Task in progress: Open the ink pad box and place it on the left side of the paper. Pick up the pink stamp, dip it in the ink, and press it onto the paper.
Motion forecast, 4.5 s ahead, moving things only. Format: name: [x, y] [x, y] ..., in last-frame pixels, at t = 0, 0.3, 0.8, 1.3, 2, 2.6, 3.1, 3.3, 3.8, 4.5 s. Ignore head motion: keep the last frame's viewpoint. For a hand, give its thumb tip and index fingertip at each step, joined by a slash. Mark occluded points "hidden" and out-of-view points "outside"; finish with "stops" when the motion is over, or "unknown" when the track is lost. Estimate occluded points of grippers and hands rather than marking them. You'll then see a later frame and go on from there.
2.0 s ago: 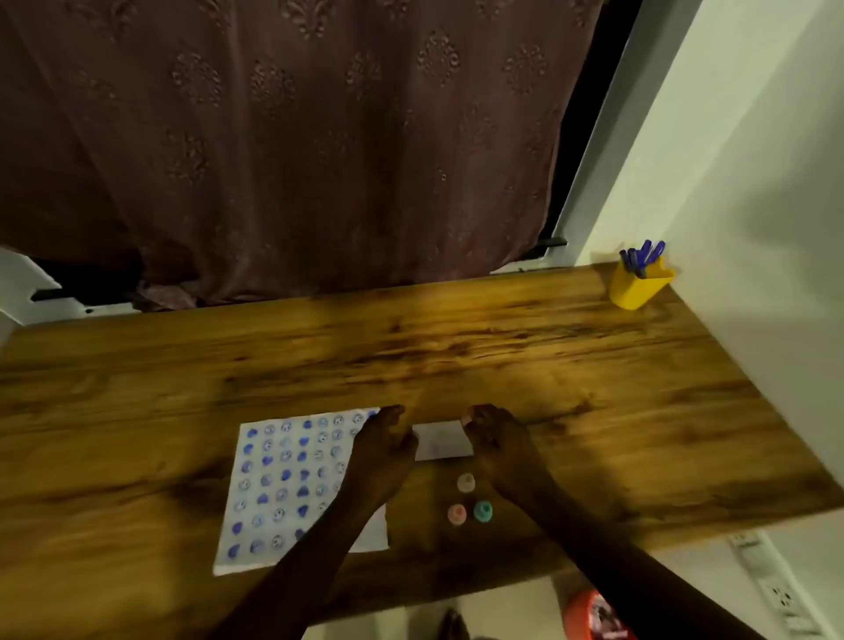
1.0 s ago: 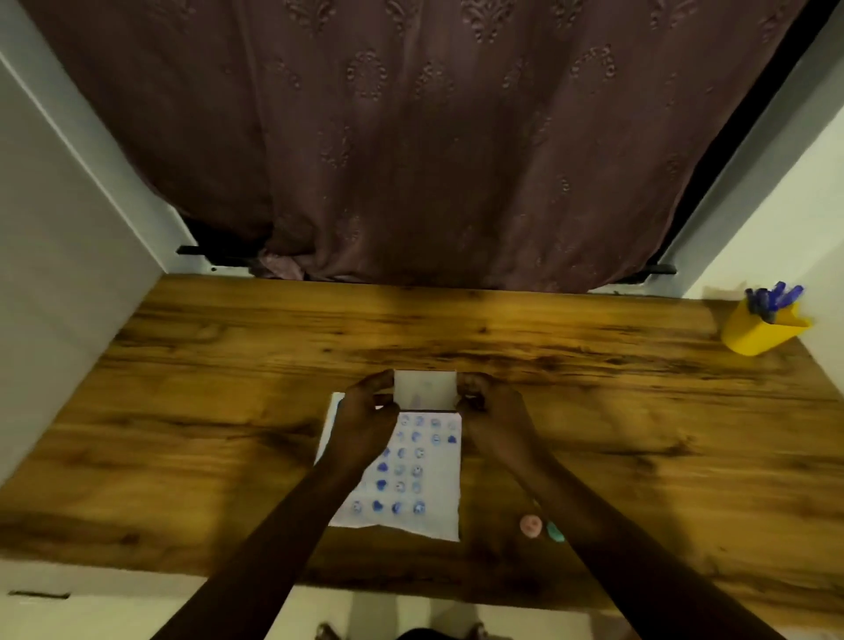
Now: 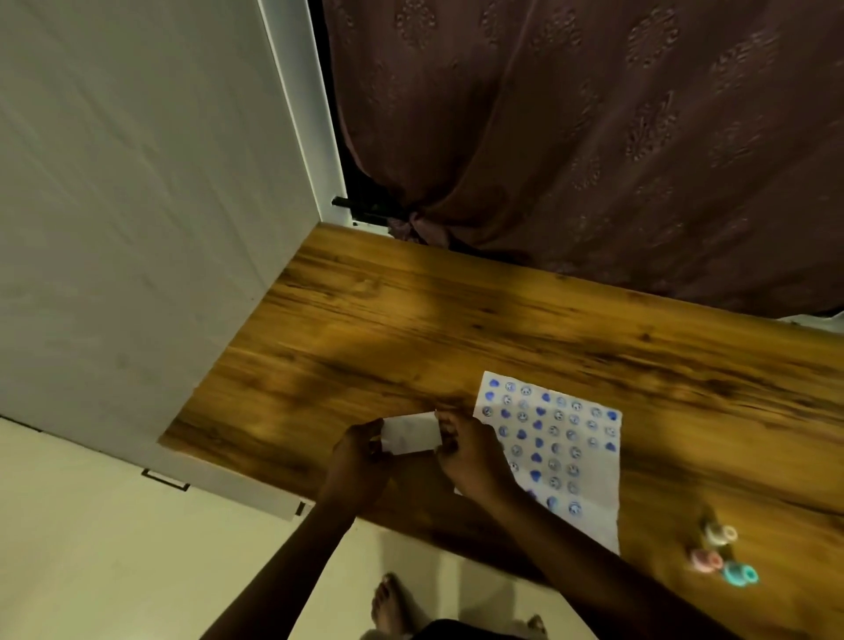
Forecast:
ink pad box with white lid: [410, 433] [411, 434] [418, 435] [417, 436] [412, 421] [414, 422] [406, 417] stops
pink stamp: [705, 561] [705, 561] [705, 561] [705, 561] [705, 561] [705, 561] [705, 561] [706, 560] [709, 557] [683, 480]
left hand: [392, 451]/[387, 427] [399, 451]/[386, 413] [403, 452]/[409, 417] [400, 432]/[408, 416] [394, 392]/[398, 379] [408, 392]/[414, 372] [553, 434]/[553, 416] [616, 466]/[617, 447] [682, 522]/[683, 502] [677, 485]/[709, 465]
right hand: [435, 445]/[436, 411] [439, 449]/[441, 413] [436, 445]/[443, 407] [436, 434]/[448, 400] [443, 431]/[445, 414] [440, 440]/[447, 400] [584, 449]/[583, 419] [657, 484]/[653, 459] [724, 552]/[708, 520] [716, 469]/[700, 485]

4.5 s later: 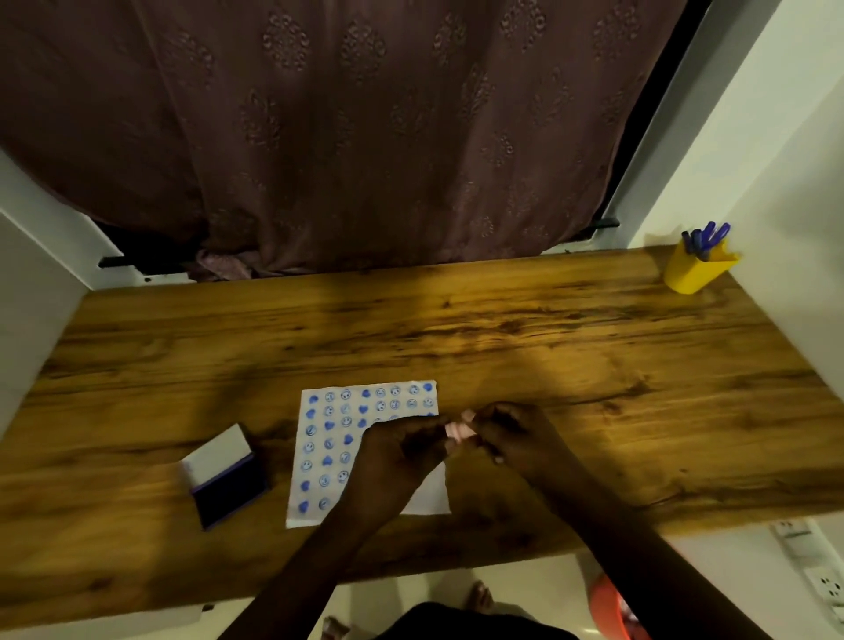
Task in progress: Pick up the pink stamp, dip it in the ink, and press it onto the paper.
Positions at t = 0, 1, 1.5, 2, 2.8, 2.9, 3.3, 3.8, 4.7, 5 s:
pink stamp: [459, 430] [240, 465] [218, 500] [215, 502] [342, 440] [386, 434] [423, 433] [421, 432] [427, 423] [431, 449]
small pink stamp cap: hidden [169, 475] [126, 505] [133, 505] [259, 471] [282, 467] [314, 462] [322, 457] [377, 448] [410, 449]
left hand: [447, 439]/[455, 413] [170, 483]/[174, 470] [130, 511]/[133, 499] [143, 512]/[148, 495] [267, 486]/[259, 469] [287, 479]/[284, 461] [316, 473]/[316, 455] [323, 468]/[323, 453] [378, 460]/[382, 445] [409, 458]/[416, 433]
right hand: [466, 413]/[462, 431] [222, 465]/[237, 459] [207, 503]/[208, 483] [213, 508]/[209, 493] [330, 449]/[338, 442] [377, 437]/[382, 437] [413, 431]/[418, 434] [411, 434]/[414, 427] [419, 427]/[420, 425] [427, 458]/[421, 441]

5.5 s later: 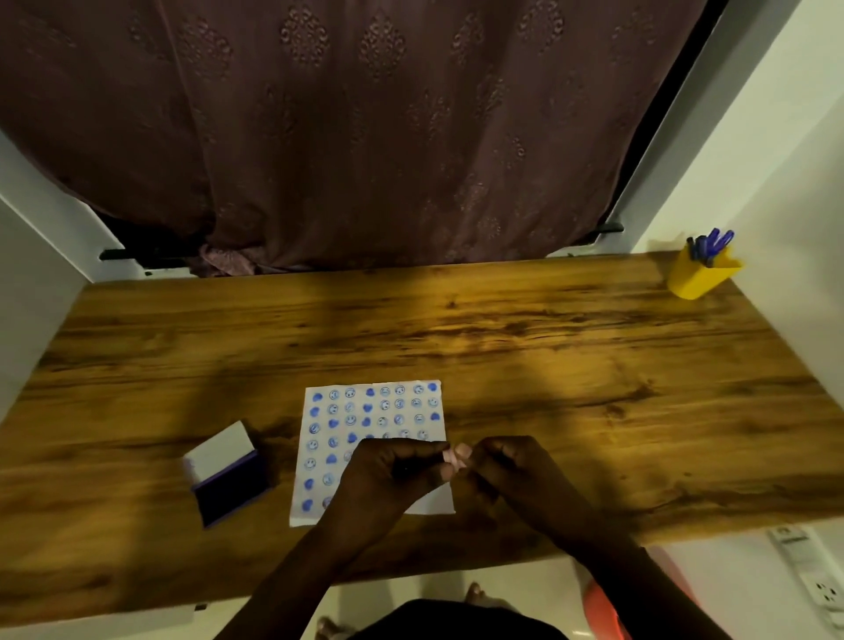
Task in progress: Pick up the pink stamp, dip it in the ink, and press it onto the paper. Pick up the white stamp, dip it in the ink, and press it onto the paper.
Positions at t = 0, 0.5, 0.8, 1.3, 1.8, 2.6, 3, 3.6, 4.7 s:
pink stamp: [456, 457] [546, 417] stops
white stamp: [529, 456] [529, 456] [529, 456] [529, 456] [499, 437] [350, 444] [281, 453] [255, 478] [285, 461]
small white stamp cap: hidden hidden hidden hidden hidden [337, 444] [227, 466] [163, 487] [240, 468]
left hand: [446, 469]/[454, 445] [466, 462]/[469, 442] [476, 460]/[481, 443] [478, 455]/[483, 439] [468, 452]/[475, 433] [339, 458]/[337, 435] [230, 478]/[233, 467] [163, 497]/[169, 480] [239, 483]/[240, 474]
right hand: [463, 449]/[458, 466] [546, 414]/[550, 420] [550, 412]/[557, 421] [529, 445]/[545, 432] [500, 430]/[510, 439] [354, 442]/[347, 436] [273, 461]/[273, 444] [244, 480]/[240, 460] [269, 463]/[286, 458]

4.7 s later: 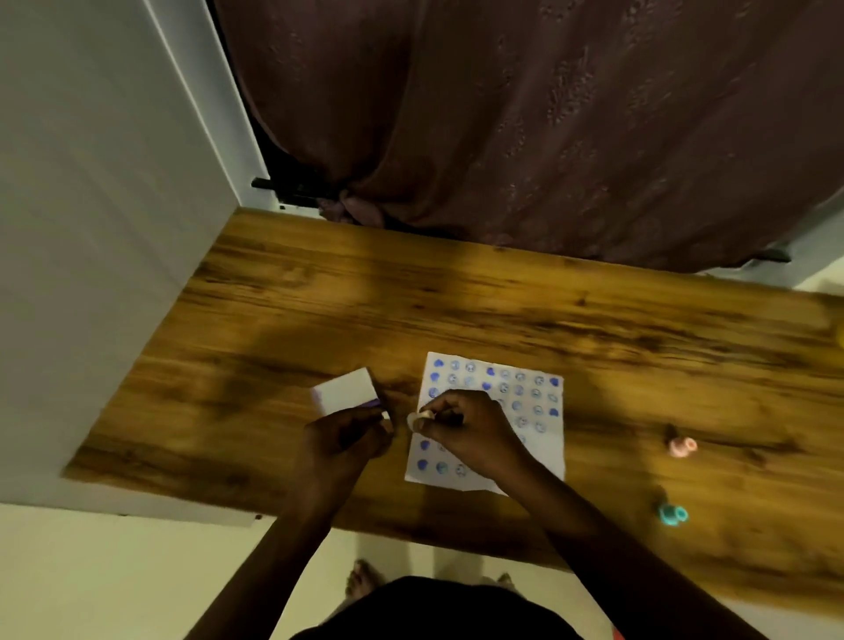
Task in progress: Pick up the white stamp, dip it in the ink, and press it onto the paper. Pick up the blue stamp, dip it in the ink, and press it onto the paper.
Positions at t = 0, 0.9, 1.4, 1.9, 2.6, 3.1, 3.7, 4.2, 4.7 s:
white stamp: [419, 420] [567, 426] [561, 426] [564, 422] [596, 462] [637, 472] [736, 465] [712, 453] [711, 453]
small white stamp cap: [385, 416] [478, 427] [476, 427] [487, 428] [577, 455] hidden hidden hidden hidden
left hand: [383, 429]/[384, 421] [477, 441]/[477, 424] [476, 442]/[471, 427] [488, 440]/[486, 423] [565, 467]/[578, 448] [608, 471]/[627, 455] [680, 493]/[665, 473] [650, 494]/[663, 480] [630, 488]/[642, 476]
right hand: [413, 419]/[424, 417] [563, 428]/[560, 421] [555, 431]/[555, 414] [560, 426]/[558, 415] [601, 475]/[598, 452] [653, 470]/[639, 477] [742, 464]/[737, 470] [719, 454]/[723, 457] [684, 503]/[696, 490]

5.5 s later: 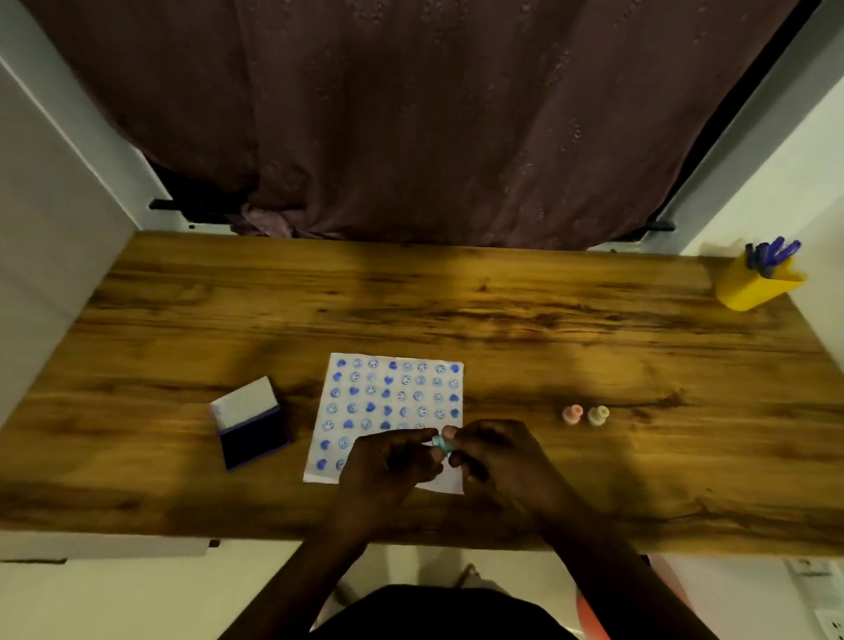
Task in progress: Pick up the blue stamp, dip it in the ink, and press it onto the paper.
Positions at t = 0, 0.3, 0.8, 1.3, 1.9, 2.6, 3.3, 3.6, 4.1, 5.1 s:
teal blue stamp: [444, 443] [397, 430] [281, 416] [228, 444] [228, 447] [374, 408] [438, 423] [437, 426] [438, 428] [493, 444]
small teal stamp cap: hidden [375, 432] [245, 450] [149, 482] [159, 463] [287, 439] [342, 430] [345, 427] [361, 419] [477, 437]
left hand: [438, 456]/[437, 432] [376, 448]/[376, 430] [248, 459]/[245, 437] [148, 488]/[158, 479] [158, 470]/[167, 459] [290, 454]/[291, 444] [345, 440]/[346, 425] [347, 438]/[348, 423] [364, 431]/[362, 414] [466, 448]/[482, 429]
right hand: [448, 428]/[444, 442] [402, 433]/[399, 418] [275, 419]/[290, 412] [217, 449]/[232, 430] [236, 443]/[236, 426] [370, 411]/[375, 405] [430, 430]/[432, 416] [430, 429]/[433, 422] [431, 429]/[436, 416] [499, 452]/[494, 434]

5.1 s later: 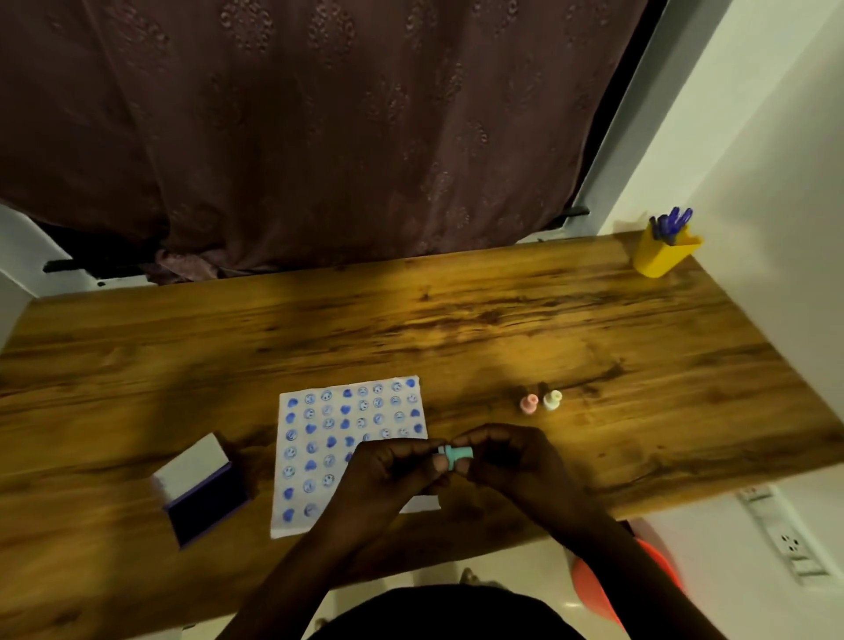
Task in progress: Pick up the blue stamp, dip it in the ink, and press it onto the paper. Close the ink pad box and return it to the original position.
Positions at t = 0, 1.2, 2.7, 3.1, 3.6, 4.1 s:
teal blue stamp: [458, 454] [552, 423] [540, 432] stops
left hand: [433, 464]/[445, 442] [459, 471]/[460, 451] [163, 516]/[160, 501] [141, 519]/[143, 513] [150, 516]/[162, 497] [150, 519]/[146, 486]
right hand: [464, 461]/[457, 444] [550, 426]/[554, 410] [243, 447]/[251, 441] [222, 453]/[224, 455] [225, 451]/[220, 440] [226, 458]/[219, 447]

